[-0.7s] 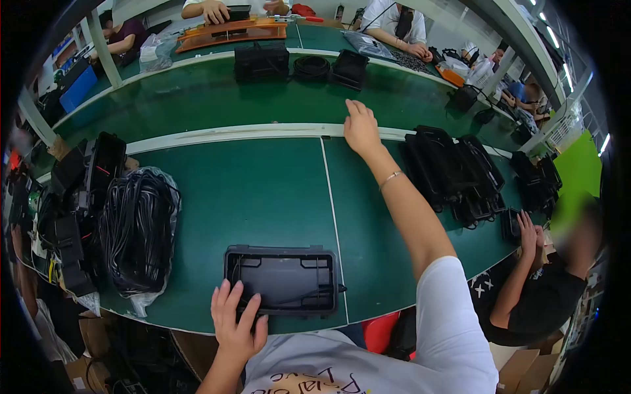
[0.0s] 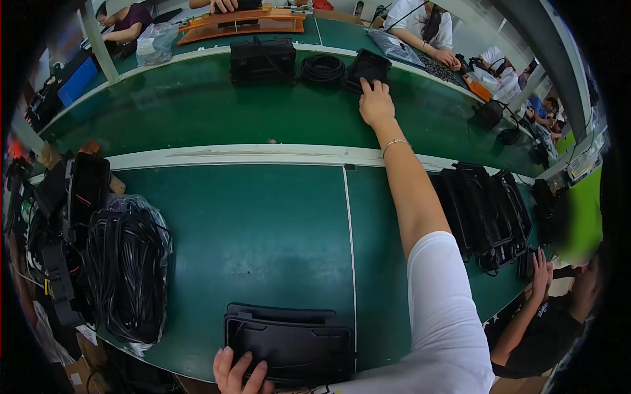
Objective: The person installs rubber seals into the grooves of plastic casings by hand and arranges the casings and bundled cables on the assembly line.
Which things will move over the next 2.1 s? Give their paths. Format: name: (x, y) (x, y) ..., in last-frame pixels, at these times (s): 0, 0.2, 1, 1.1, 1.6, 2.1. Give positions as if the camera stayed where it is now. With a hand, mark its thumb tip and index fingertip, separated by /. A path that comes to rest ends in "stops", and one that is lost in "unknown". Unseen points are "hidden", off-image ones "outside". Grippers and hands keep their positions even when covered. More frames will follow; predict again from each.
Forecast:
shallow black plastic casing lid: (369, 70) (365, 70) (108, 302) stops
left hand: (271, 380)/(267, 364) (272, 380)/(269, 365) (218, 374)/(197, 362) (182, 366)/(159, 354) (135, 340)/(105, 327) (126, 298)/(82, 285)
right hand: (360, 96)/(361, 77) (356, 97)/(363, 80) (126, 252)/(103, 243) (125, 247)/(97, 234) (120, 233)/(83, 233) (123, 233)/(96, 231)

